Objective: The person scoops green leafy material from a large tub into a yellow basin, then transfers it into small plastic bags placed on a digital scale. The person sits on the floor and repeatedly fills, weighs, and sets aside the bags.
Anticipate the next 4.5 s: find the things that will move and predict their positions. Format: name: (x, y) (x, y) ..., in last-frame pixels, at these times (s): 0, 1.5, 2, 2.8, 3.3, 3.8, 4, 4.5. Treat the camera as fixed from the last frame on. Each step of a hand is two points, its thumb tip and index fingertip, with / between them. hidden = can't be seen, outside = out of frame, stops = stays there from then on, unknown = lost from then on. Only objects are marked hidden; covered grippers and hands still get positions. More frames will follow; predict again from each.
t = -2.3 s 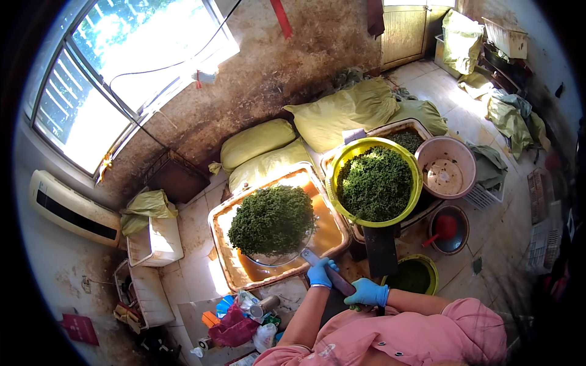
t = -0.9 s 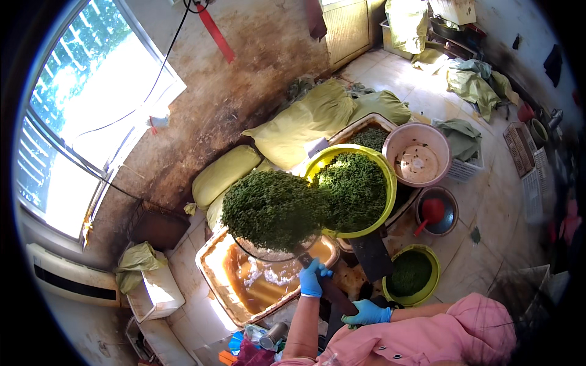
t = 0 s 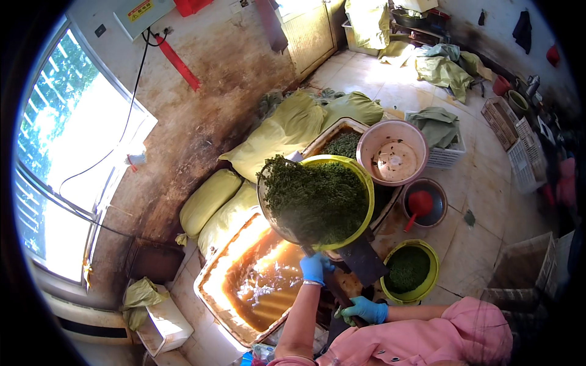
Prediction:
wire mesh skimmer with long wooden handle: (288, 210) (275, 200) (268, 204) (278, 193) (289, 206) (261, 223) (235, 258) (267, 282)
left hand: (321, 253)/(323, 255) (311, 245)/(312, 248) (301, 251)/(301, 252) (307, 250)/(302, 245) (304, 259)/(292, 256) (270, 276)/(261, 273) (262, 294)/(258, 295) (283, 302)/(279, 305)
right hand: (341, 314)/(336, 315) (343, 307)/(336, 309) (339, 310)/(332, 312) (341, 312)/(333, 314) (334, 312)/(328, 309) (345, 300)/(340, 297) (352, 301)/(348, 299) (352, 298)/(350, 296)

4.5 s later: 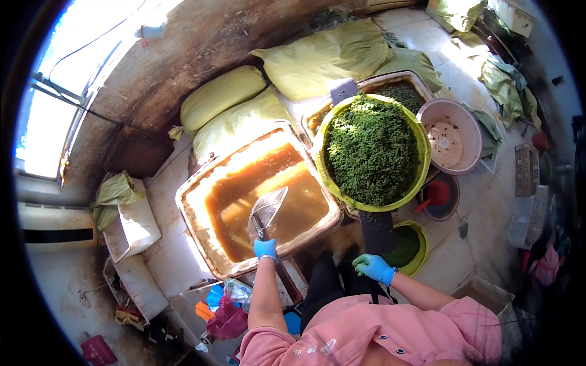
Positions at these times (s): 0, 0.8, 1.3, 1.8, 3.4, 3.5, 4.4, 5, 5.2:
wire mesh skimmer with long wooden handle: (266, 214) (280, 217) (285, 216) (289, 220) (313, 185) (313, 185) hidden hidden hidden
large yellow basin heaped with green peppercorns: (372, 152) (372, 152) (372, 152) (372, 152) (372, 152) (372, 152) (366, 159) (397, 237) (415, 262)
left hand: (275, 241)/(268, 243) (289, 259)/(285, 259) (304, 256)/(292, 251) (308, 256)/(293, 247) (390, 164)/(395, 149) (387, 165)/(393, 151) (309, 171)/(309, 168) (343, 208)/(343, 204) (371, 223)/(369, 218)
right hand: (357, 267)/(354, 264) (362, 176)/(368, 147) (370, 177)/(369, 154) (370, 186)/(365, 185) (410, 141)/(415, 129) (406, 135)/(411, 123) (412, 154)/(418, 156) (429, 259)/(430, 262) (438, 288)/(435, 291)

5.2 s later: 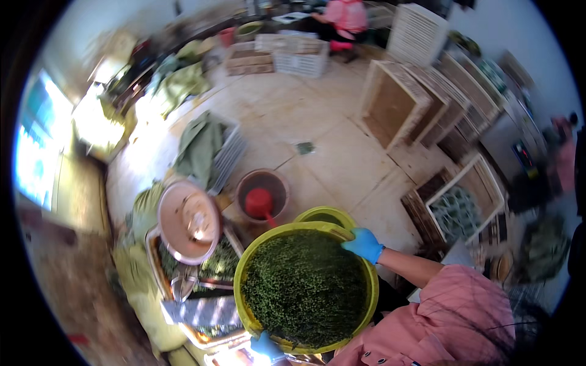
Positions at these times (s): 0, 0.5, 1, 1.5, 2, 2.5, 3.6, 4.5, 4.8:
large yellow basin heaped with green peppercorns: (306, 287) (403, 209) (437, 177) (441, 199) (457, 259) (463, 289) hidden hidden hidden
left hand: (266, 332)/(263, 329) (332, 232)/(329, 229) (381, 162)/(377, 161) (405, 163)/(402, 163) (450, 222)/(439, 219) (467, 251)/(458, 248) (371, 309)/(361, 315) (304, 349)/(294, 353) (282, 338)/(268, 341)
right hand: (343, 244)/(348, 239) (446, 186)/(448, 190) (475, 185)/(477, 193) (470, 230)/(467, 240) (465, 306)/(462, 312) (469, 335)/(473, 337) (420, 180)/(418, 178) (290, 293)/(279, 288) (257, 276)/(243, 272)

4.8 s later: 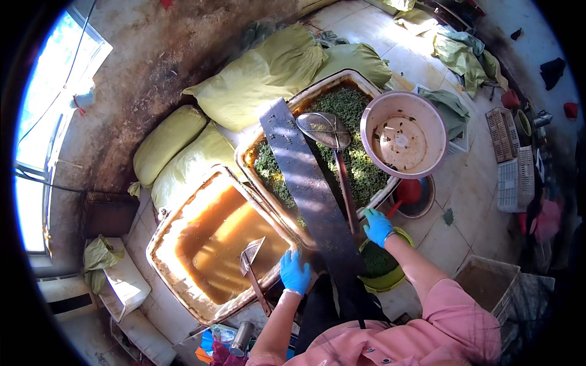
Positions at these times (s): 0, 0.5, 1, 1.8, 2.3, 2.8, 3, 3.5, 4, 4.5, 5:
pink plastic basin: (403, 135) (403, 135) (403, 135) (403, 135) (403, 135) (403, 135) (403, 135) (403, 135) (403, 136) (454, 176) (436, 239)
left hand: (306, 265)/(297, 251) (314, 185)/(304, 171) (314, 188)/(303, 173) unknown
right hand: (366, 227)/(366, 211) (360, 194)/(362, 173) (352, 180)/(353, 177) (363, 191)/(362, 186) (375, 181)/(364, 182) (352, 177)/(349, 162) (344, 171)/(342, 164) (355, 183)/(355, 167) (400, 175)/(398, 174) (446, 216)/(445, 216) (431, 255)/(425, 252)

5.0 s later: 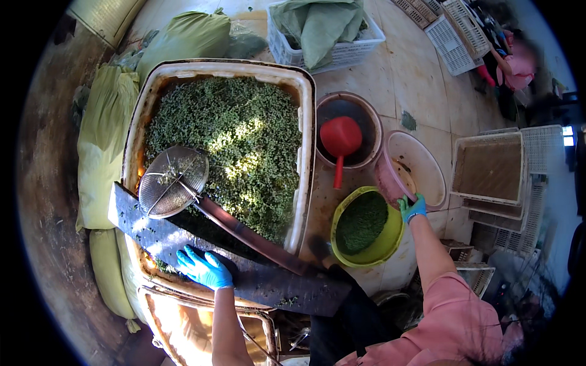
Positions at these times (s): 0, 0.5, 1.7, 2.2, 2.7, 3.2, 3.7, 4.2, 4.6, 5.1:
cross-braced mesh skimmer with reddish wooden handle: (178, 184) (178, 184) (177, 164) (256, 86) (202, 195) (234, 230) (180, 151) (191, 176) stops
left hand: (206, 252)/(185, 247) (204, 254)/(183, 248) (216, 251)/(191, 245) (216, 254)/(190, 248) (214, 252)/(189, 245) (214, 250)/(190, 246) (216, 253)/(191, 247) (218, 255)/(194, 248) unknown
right hand: (417, 192)/(408, 193) (417, 185)/(408, 187) (250, 206)/(239, 177) (301, 154)/(297, 134) (281, 235)/(273, 210) (313, 250)/(301, 225) (249, 187)/(246, 164) (241, 191)/(246, 177) (268, 109)/(267, 107) (273, 144)/(269, 140)

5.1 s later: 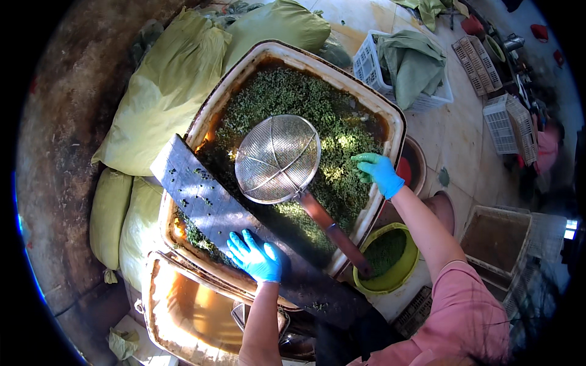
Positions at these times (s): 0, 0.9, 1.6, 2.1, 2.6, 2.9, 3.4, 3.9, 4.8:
left hand: (267, 245)/(244, 230) (258, 237)/(238, 222) (309, 327)/(304, 313) (375, 330)/(371, 322) (353, 330)/(348, 324) (371, 336)/(365, 330) (392, 324)/(388, 319) (419, 297)/(416, 298) (456, 274)/(455, 272)
right hand: (360, 164)/(355, 159) (395, 307)/(390, 301) (409, 358)/(407, 354) (419, 356)/(419, 354) (423, 347)/(422, 347) (420, 350)/(419, 348) (426, 360)/(426, 357) outside (433, 353)/(428, 353)

